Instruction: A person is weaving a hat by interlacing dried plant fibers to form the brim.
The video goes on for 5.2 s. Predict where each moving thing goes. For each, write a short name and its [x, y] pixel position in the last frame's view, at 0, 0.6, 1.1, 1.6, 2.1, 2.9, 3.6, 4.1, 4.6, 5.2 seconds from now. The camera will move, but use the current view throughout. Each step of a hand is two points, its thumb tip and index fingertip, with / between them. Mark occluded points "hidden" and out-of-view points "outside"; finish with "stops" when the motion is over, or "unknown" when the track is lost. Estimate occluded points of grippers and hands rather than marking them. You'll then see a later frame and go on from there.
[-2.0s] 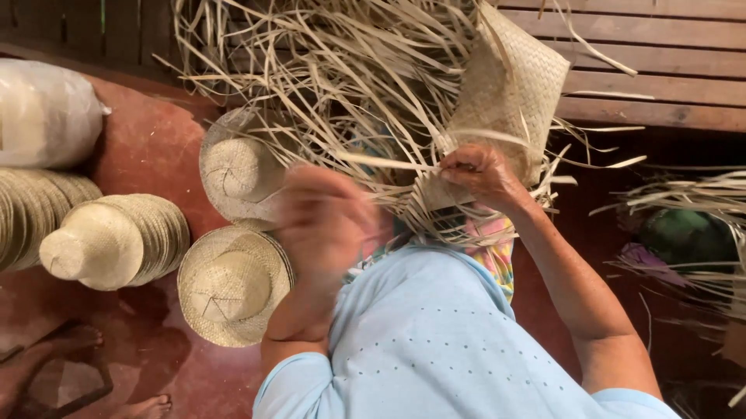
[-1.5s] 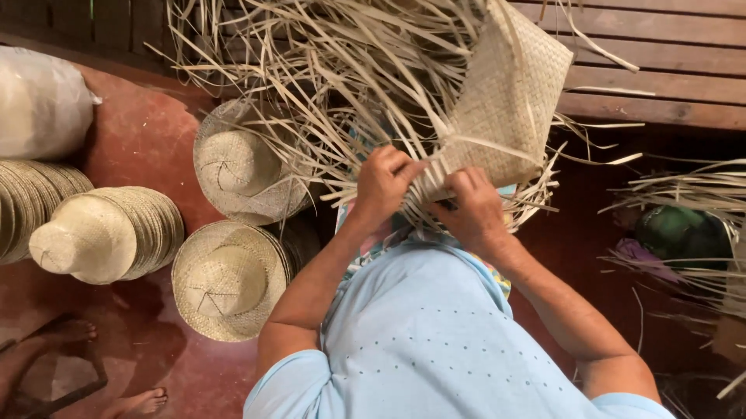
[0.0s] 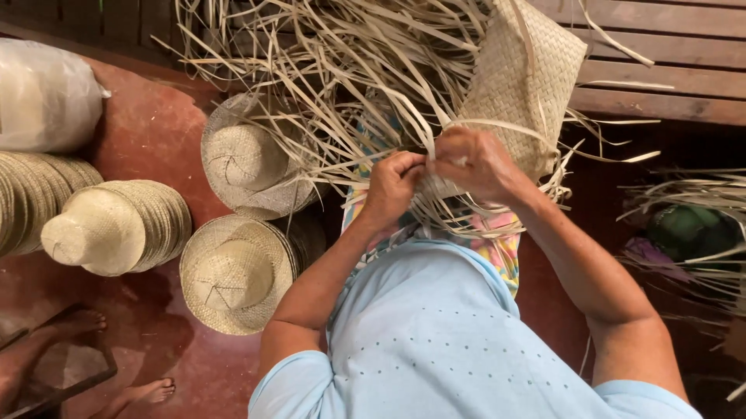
left hand: [428, 168]/[430, 170] [433, 173]/[434, 167] [442, 175]/[441, 175] [439, 168]/[433, 168] [431, 164]/[431, 171] [444, 166]/[443, 169] [439, 164]/[434, 174] [441, 154]/[431, 174] [451, 164]/[448, 169] [447, 161]/[445, 170]
right hand: [435, 166]/[433, 167] [453, 194]/[450, 195] [446, 198]/[453, 195] [455, 160]/[439, 146] [443, 182]/[455, 189] [451, 191]/[450, 184] [459, 167]/[466, 174] [446, 197]/[459, 201] [458, 188]/[474, 207] [468, 185]/[463, 187]

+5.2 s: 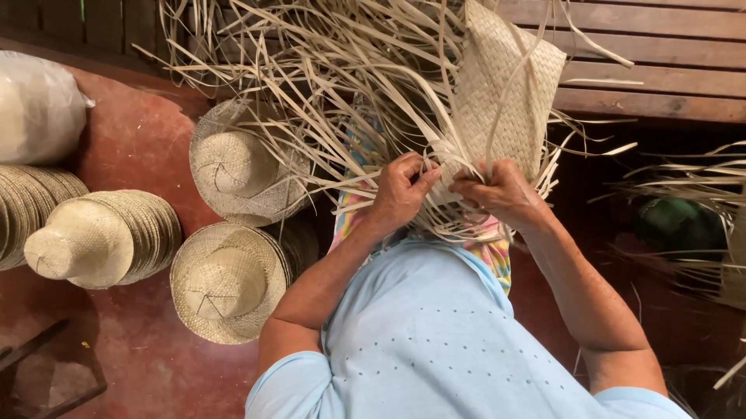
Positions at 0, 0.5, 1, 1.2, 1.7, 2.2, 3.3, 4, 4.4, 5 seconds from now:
left hand: [437, 165]/[436, 173] [443, 172]/[427, 186] [432, 155]/[412, 179] [444, 160]/[428, 176] [446, 155]/[429, 175] [347, 70]/[345, 88] [429, 156]/[413, 167] [367, 135]/[370, 130] [403, 151]/[388, 135] [416, 177]/[411, 178]
right hand: [458, 188]/[454, 190] [460, 159]/[462, 155] [436, 194]/[441, 186] [489, 173]/[497, 161] [444, 217]/[467, 196] [464, 216]/[464, 218] [441, 167]/[437, 153] [440, 167]/[435, 159] [437, 190]/[451, 176] [430, 199]/[442, 194]

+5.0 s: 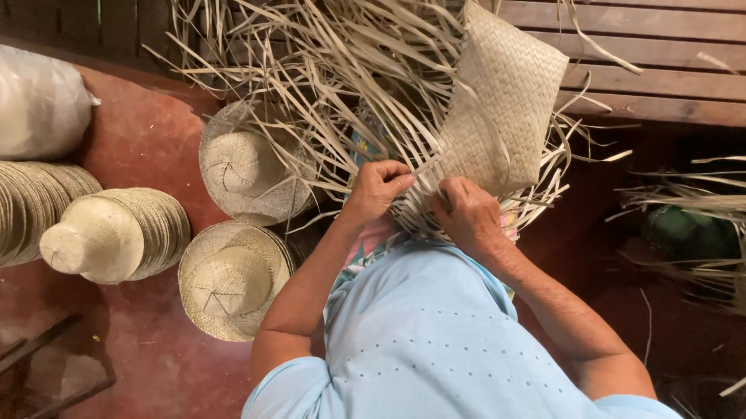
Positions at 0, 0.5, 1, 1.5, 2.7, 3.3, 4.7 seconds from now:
left hand: [418, 178]/[413, 178] [421, 179]/[419, 181] [423, 176]/[422, 176] [427, 174]/[427, 177] [430, 176]/[431, 176] [431, 173]/[425, 183] [439, 180]/[432, 179]
right hand: [432, 200]/[443, 195] [419, 173]/[415, 165] [418, 160]/[417, 159] [427, 205]/[431, 198] [454, 191]/[441, 189] [436, 164]/[432, 156] [455, 168]/[446, 162]

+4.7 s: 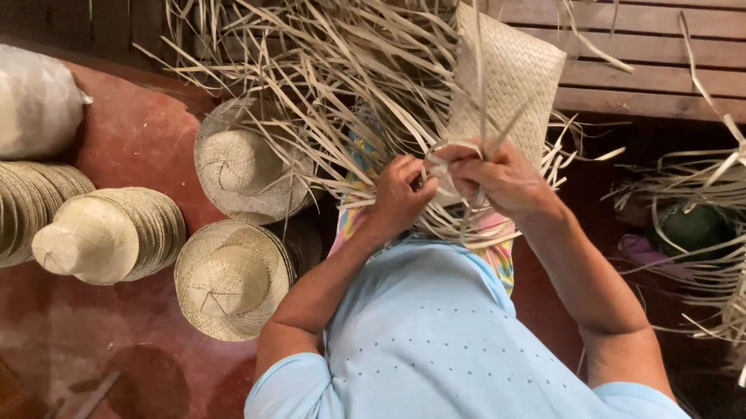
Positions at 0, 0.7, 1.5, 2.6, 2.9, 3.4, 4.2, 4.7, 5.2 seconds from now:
left hand: [435, 180]/[428, 179] [430, 164]/[424, 180] [437, 170]/[430, 177] [444, 163]/[429, 175] [446, 160]/[433, 165] [446, 158]/[436, 166] [328, 87]/[340, 104] [443, 161]/[437, 176] [432, 161]/[428, 161]
right hand: [452, 168]/[443, 162] [438, 199]/[457, 206] [458, 171]/[467, 180] [516, 174]/[577, 128] [433, 257]/[416, 213] [440, 220]/[452, 167] [455, 210]/[456, 195] [476, 159]/[470, 154] [441, 164]/[432, 146]

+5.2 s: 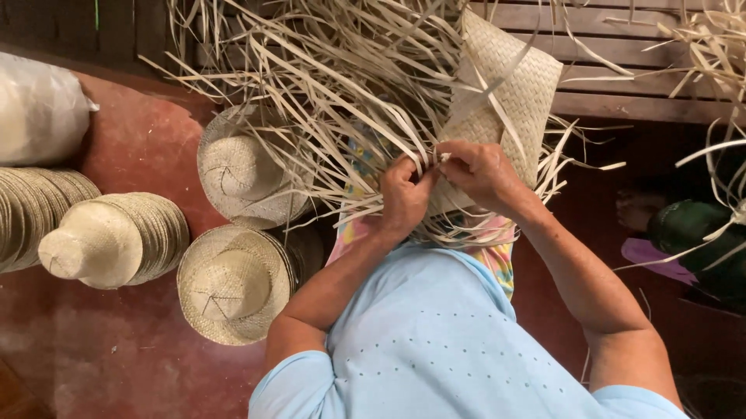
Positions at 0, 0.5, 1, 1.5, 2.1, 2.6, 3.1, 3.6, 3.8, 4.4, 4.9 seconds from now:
left hand: [434, 165]/[430, 165] [437, 162]/[426, 146] [433, 161]/[428, 168] [428, 154]/[415, 172] [378, 164]/[385, 181] [391, 172]/[378, 155] [458, 180]/[452, 172] [434, 168]/[416, 168] [418, 175]/[408, 180] [423, 175]/[414, 191] [421, 183]/[421, 182]
right hand: [443, 168]/[434, 150] [445, 158]/[432, 148] [441, 165]/[430, 145] [442, 154]/[448, 151] [401, 216]/[396, 210] [464, 178]/[465, 161] [444, 208]/[452, 207] [438, 206]/[447, 204] [439, 206]/[447, 204] [410, 172]/[408, 166] [423, 175]/[415, 170]

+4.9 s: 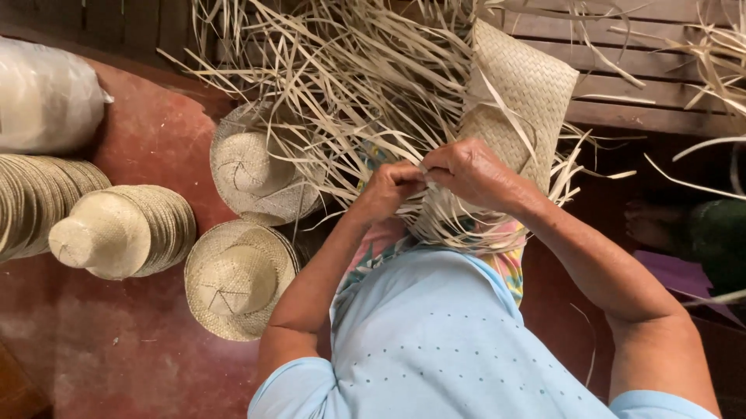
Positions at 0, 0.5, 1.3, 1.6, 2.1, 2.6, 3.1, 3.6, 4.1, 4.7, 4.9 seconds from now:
left hand: [429, 188]/[428, 188] [428, 184]/[433, 188] [431, 183]/[433, 192] [437, 179]/[439, 184] [436, 186]/[434, 190] [436, 178]/[430, 187] [439, 177]/[429, 194] [448, 176]/[426, 198] [446, 180]/[435, 187] [438, 167]/[423, 190] [442, 173]/[425, 190]
right hand: [431, 181]/[423, 175] [428, 185]/[430, 177] [445, 207]/[458, 205] [452, 196]/[457, 205] [437, 164]/[448, 168] [443, 209]/[442, 202] [457, 200]/[470, 203] [449, 194]/[464, 193] [456, 175]/[457, 184] [449, 200]/[463, 208] [451, 207]/[471, 211]

